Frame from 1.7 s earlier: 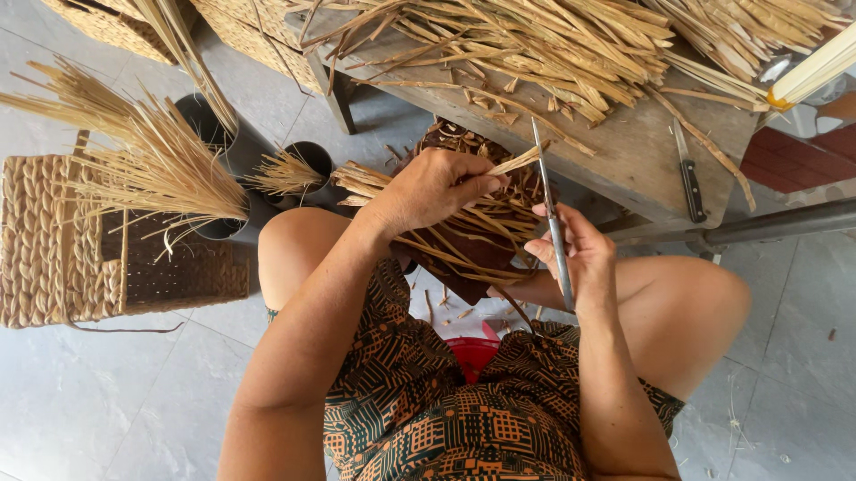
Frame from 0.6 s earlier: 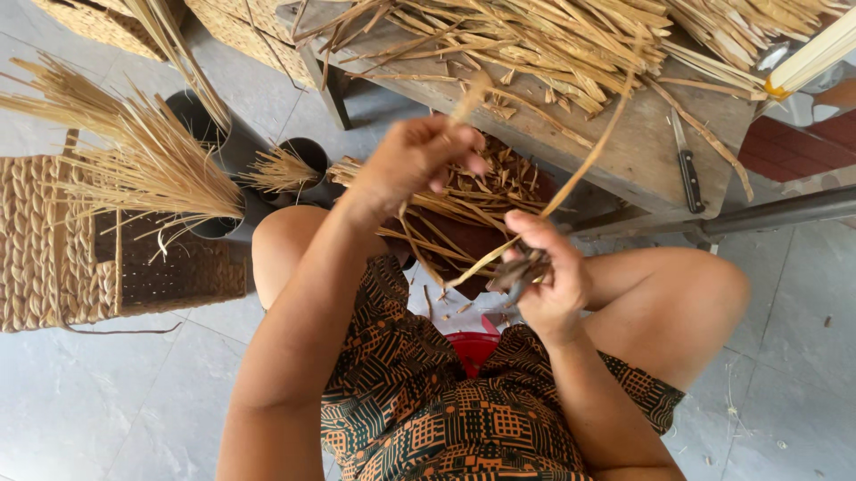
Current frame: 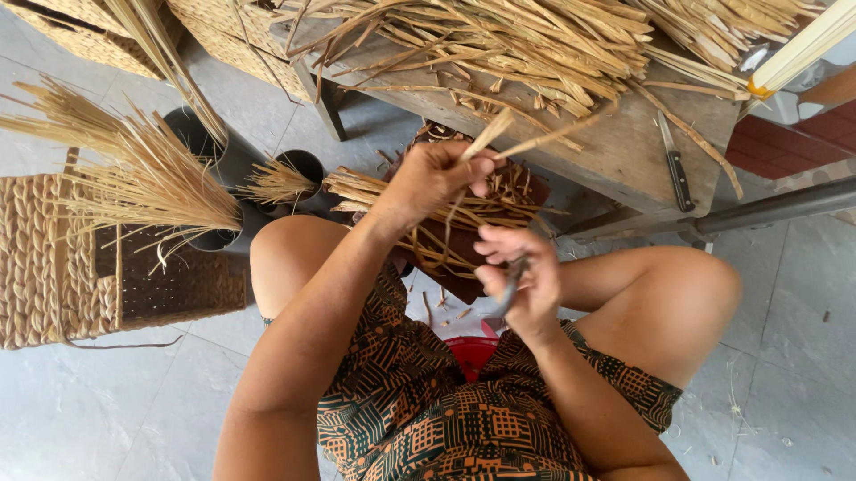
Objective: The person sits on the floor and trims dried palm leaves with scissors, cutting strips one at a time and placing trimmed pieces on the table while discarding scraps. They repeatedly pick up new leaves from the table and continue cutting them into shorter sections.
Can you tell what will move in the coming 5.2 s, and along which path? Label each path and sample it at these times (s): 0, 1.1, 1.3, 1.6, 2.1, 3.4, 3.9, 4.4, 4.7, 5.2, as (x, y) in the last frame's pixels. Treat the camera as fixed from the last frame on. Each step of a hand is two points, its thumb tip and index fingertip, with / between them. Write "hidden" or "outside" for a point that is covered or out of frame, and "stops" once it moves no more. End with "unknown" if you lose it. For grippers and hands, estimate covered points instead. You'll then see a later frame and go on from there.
metal scissors: (516, 274) (593, 205) (595, 187) (729, 120) (661, 127) (493, 171) (511, 179) (537, 200) (547, 196) (539, 201)
dried palm leaf strips: (471, 167) (509, 214) (506, 212) (512, 55) hidden hidden hidden hidden hidden hidden
dried palm leaf strips: hidden hidden hidden hidden hidden (442, 145) (453, 147) (470, 159) (464, 173) (488, 167)
left hand: (487, 168)/(497, 164) (506, 227)/(502, 220) (501, 226)/(506, 209) (363, 88)/(343, 45) (362, 81)/(324, 43) (399, 113)/(387, 119) (454, 119)/(472, 109) (499, 159)/(503, 155) (487, 156)/(505, 157) (508, 175)/(508, 175)
right hand: (483, 266)/(507, 232) (536, 226)/(572, 195) (550, 202)/(578, 174) (677, 105)/(713, 95) (613, 127)/(646, 115) (474, 190)/(493, 163) (486, 200)/(508, 169) (513, 227)/(530, 182) (519, 226)/(533, 186) (510, 226)/(532, 180)

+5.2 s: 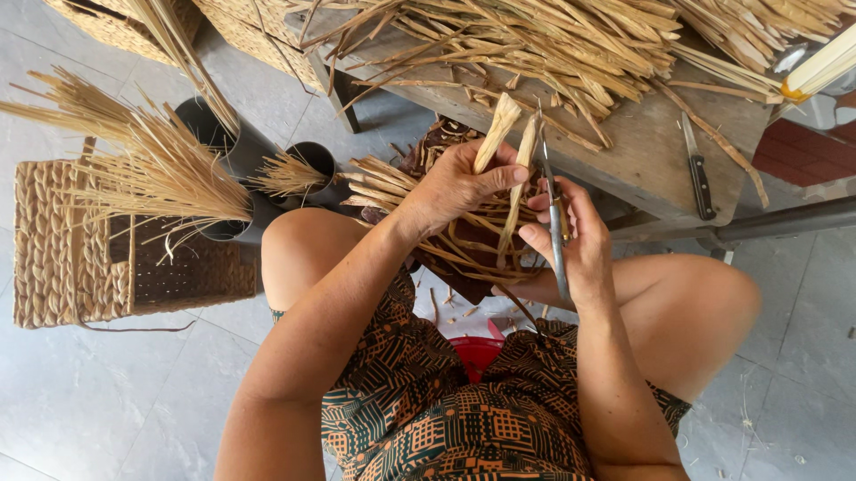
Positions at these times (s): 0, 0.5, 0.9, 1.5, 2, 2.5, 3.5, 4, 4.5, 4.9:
metal scissors: (552, 203) (547, 206) (591, 200) (648, 143) (621, 153) (618, 141) (540, 205) (536, 220) (550, 202) (646, 194)
dried palm leaf strips: (502, 167) (506, 169) (506, 171) (532, 195) (526, 187) (522, 203) (507, 192) (476, 160) (407, 163) (460, 225)
left hand: (521, 176)/(521, 175) (525, 181)/(522, 179) (529, 180)/(524, 176) (535, 192)/(538, 170) (541, 191)/(540, 176) (537, 200)/(542, 187) (521, 167)/(528, 172) (465, 106)/(489, 109) (242, 52)/(278, 66) (402, 94)/(404, 101)
right hand: (521, 228)/(546, 181) (518, 230)/(539, 191) (541, 219)/(567, 192) (569, 181)/(612, 142) (559, 188)/(595, 148) (549, 175)/(591, 138) (507, 225)/(530, 193) (493, 229)/(534, 184) (540, 224)/(558, 197) (605, 226)/(650, 199)

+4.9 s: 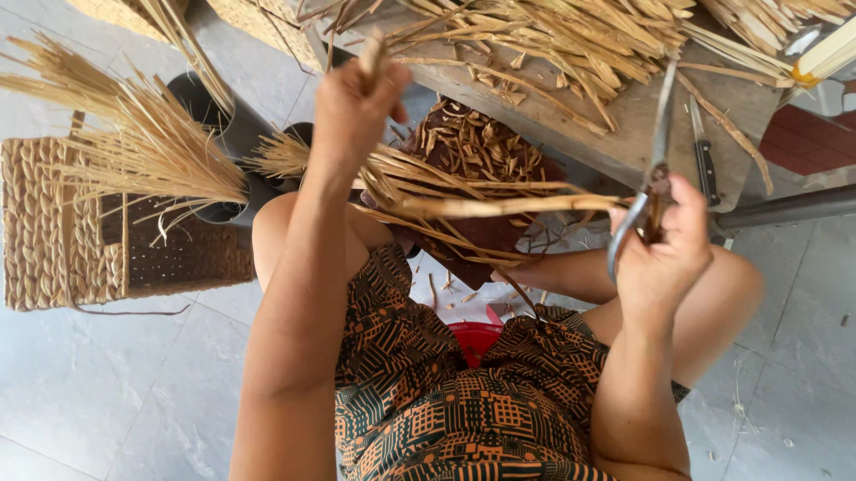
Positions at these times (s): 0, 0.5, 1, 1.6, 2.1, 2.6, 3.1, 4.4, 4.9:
metal scissors: (653, 178) (672, 217) (471, 257) (590, 235) (581, 239) (602, 237) (594, 201) (680, 108) (465, 175)
dried palm leaf strips: (461, 208) (484, 238) (494, 211) (484, 179) (491, 187) (490, 206) (528, 217) hidden hidden
left hand: (403, 71)/(406, 78) (398, 71)/(410, 83) (517, 164)/(535, 162) (513, 166)/(525, 159) (514, 190)/(524, 185) (515, 201)/(512, 193) (533, 234)/(539, 222) (338, 37)/outside (359, 25)/(346, 24)
right hand: (610, 211)/(657, 183) (633, 214)/(682, 194) (490, 254)/(484, 225) (559, 253)/(578, 218) (556, 254)/(567, 224) (569, 245)/(583, 230) (538, 225)/(579, 186) (655, 93)/(689, 89) (467, 193)/(473, 168)

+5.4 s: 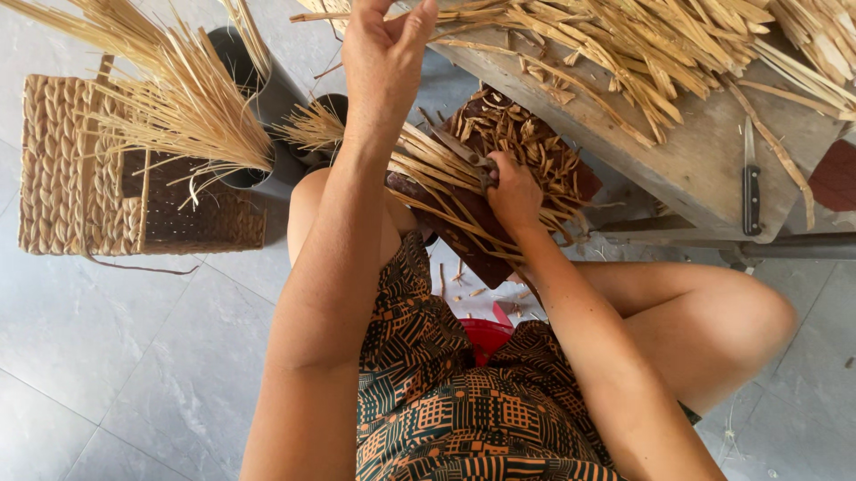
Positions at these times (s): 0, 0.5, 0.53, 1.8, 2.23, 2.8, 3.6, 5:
metal scissors: (479, 166) (523, 157) (528, 160) (528, 165) (593, 168) (595, 187) (587, 200) (680, 127)
dried palm leaf strips: (448, 158) (479, 138) (479, 134) (483, 121) (516, 108) (527, 128) (528, 148) (555, 143)
left hand: (430, 3)/outside (453, 39)/(452, 26) (455, 49)/(456, 41) (489, 73)/(503, 67) (539, 114)/(551, 112) (546, 141)/(558, 145) (541, 154)/(552, 173) (565, 155)/(566, 152)
right hand: (488, 179)/(487, 152) (526, 171)/(536, 145) (526, 172)/(538, 146) (509, 187)/(533, 155) (565, 199)/(601, 153) (571, 212)/(579, 186) (564, 241)/(582, 198) (627, 152)/(655, 123)

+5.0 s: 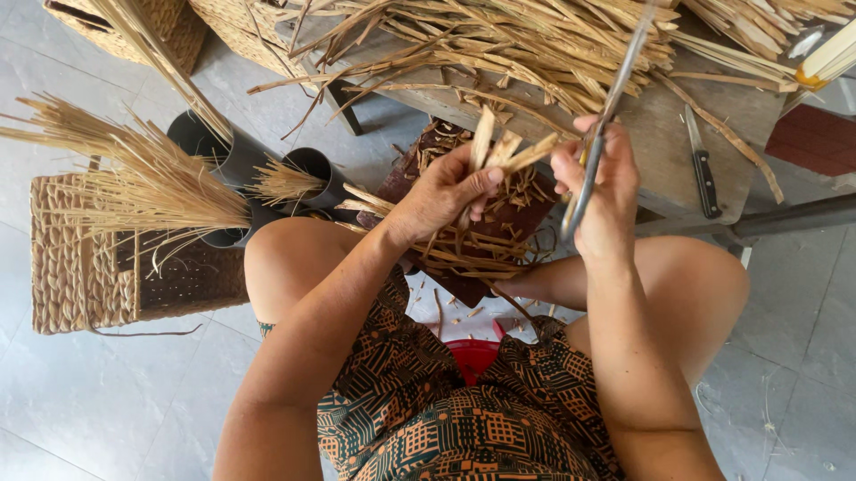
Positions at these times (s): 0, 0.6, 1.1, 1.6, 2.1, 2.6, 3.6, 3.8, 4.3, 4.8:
metal scissors: (601, 130) (537, 187) (540, 164) (488, 184) (511, 205) (440, 246) (487, 208) (485, 207) (505, 218) (543, 194)
dried palm leaf strips: (490, 163) (468, 147) (451, 140) (392, 155) (425, 212) (480, 200) (418, 171) (423, 173) (405, 169) (399, 168)
left hand: (498, 173)/(504, 169) (482, 151)/(485, 152) (472, 135)/(483, 133) (281, 75)/(322, 74) (301, 81)/(252, 53) (496, 207)/(507, 210) (434, 128)/(438, 130) (442, 135)/(443, 137) (423, 125)/(427, 128) (425, 138)/(429, 140)
right hand: (558, 161)/(579, 130) (516, 211)/(523, 179) (502, 207)/(520, 169) (490, 208)/(498, 177) (527, 218)/(528, 185) (475, 251)/(458, 223) (465, 235)/(483, 201) (464, 236)/(479, 205) (484, 239)/(484, 225) (542, 198)/(519, 199)

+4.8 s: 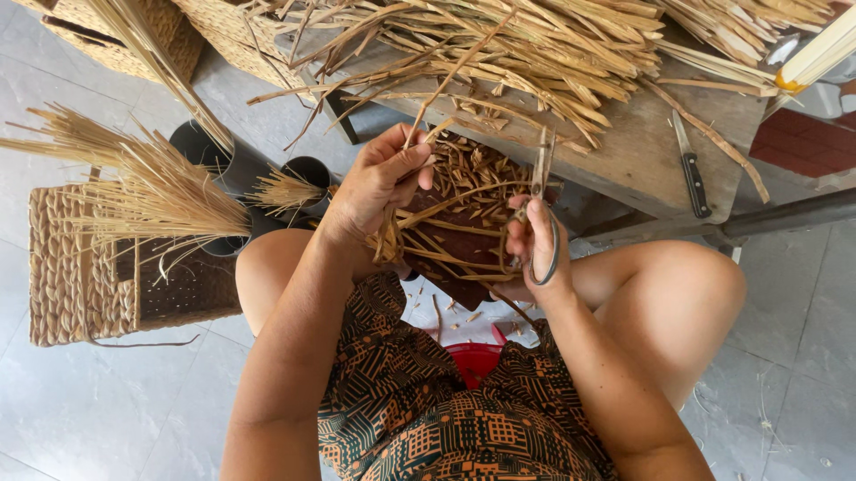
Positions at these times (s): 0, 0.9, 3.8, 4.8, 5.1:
metal scissors: (538, 198) (552, 192) (466, 191) (515, 175) (528, 182)
dried palm leaf strips: (399, 174) (443, 191) hidden hidden hidden
dried palm leaf strips: hidden hidden (427, 180) (467, 145) (449, 147)
left hand: (423, 145)/(427, 147) (462, 195)/(457, 197) unknown
right hand: (537, 202)/(514, 203) (542, 209)/(532, 200) (462, 208)/(469, 183) (491, 202)/(502, 172) (506, 215)/(514, 171)

